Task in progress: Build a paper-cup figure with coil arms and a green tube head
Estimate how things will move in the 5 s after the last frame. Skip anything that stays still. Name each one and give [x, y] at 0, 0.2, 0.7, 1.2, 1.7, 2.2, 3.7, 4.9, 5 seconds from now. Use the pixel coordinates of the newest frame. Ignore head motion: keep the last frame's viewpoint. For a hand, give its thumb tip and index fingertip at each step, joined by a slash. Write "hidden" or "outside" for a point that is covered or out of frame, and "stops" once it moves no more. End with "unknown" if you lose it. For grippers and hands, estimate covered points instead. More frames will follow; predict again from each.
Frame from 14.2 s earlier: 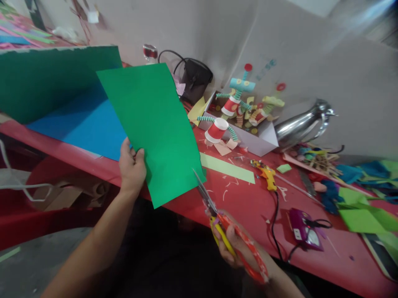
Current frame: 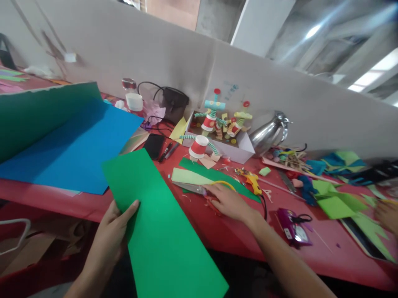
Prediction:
green paper sheet: [160, 228] [160, 228] [162, 178] [159, 160] [161, 154] [169, 154] [162, 165] [208, 96] [215, 95]
red and yellow scissors: [205, 190] [211, 190] [218, 182] [221, 185] stops
left hand: [144, 199]/[137, 189] [146, 198]/[139, 188] [150, 163]/[143, 154] [149, 145]/[144, 138] [156, 155]/[151, 143] [165, 165]/[159, 152] [149, 181]/[140, 170] [186, 119]/[188, 113] [193, 116]/[196, 112]
right hand: [212, 199]/[203, 186] [220, 196]/[210, 185] [225, 191]/[213, 189] [191, 188]/[180, 194] [184, 182]/[185, 175] [187, 180]/[187, 176] [180, 177]/[180, 177] [216, 127]/[218, 125] [220, 124]/[222, 124]

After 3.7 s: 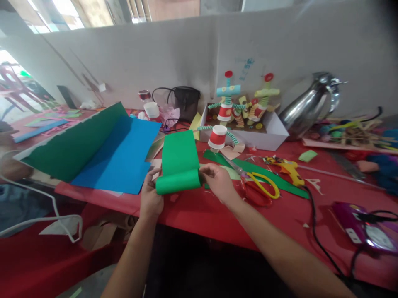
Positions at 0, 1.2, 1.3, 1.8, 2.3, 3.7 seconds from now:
green paper sheet: [179, 164] [211, 82] [222, 79] [222, 95] [223, 93] [179, 168]
left hand: [170, 180]/[161, 170] [193, 115]/[194, 107] [201, 109]/[203, 104] [207, 115]/[209, 111] [209, 113]/[209, 109] [166, 192]/[163, 185]
right hand: [197, 174]/[198, 173] [227, 115]/[230, 112] [232, 110]/[235, 109] [236, 119]/[234, 116] [235, 117]/[234, 115] [198, 192]/[198, 184]

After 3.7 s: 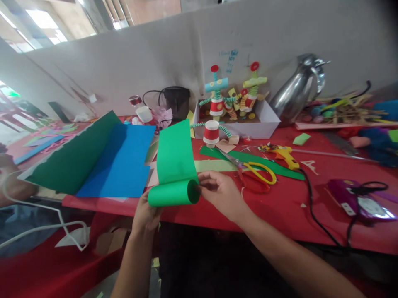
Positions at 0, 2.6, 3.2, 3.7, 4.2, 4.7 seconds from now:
green paper sheet: [176, 168] [162, 187] [170, 188] [172, 188] [173, 186] [174, 184]
red and yellow scissors: [246, 169] [252, 216] [230, 223] [228, 223] [230, 223] [227, 220]
left hand: [166, 191]/[164, 186] [146, 209]/[140, 211] [149, 211]/[144, 212] [149, 213]/[146, 213] unknown
right hand: [196, 188]/[195, 180] [261, 246]/[244, 209] [237, 252]/[217, 219] [237, 246]/[217, 223] [235, 239]/[217, 220] [234, 239]/[219, 217]

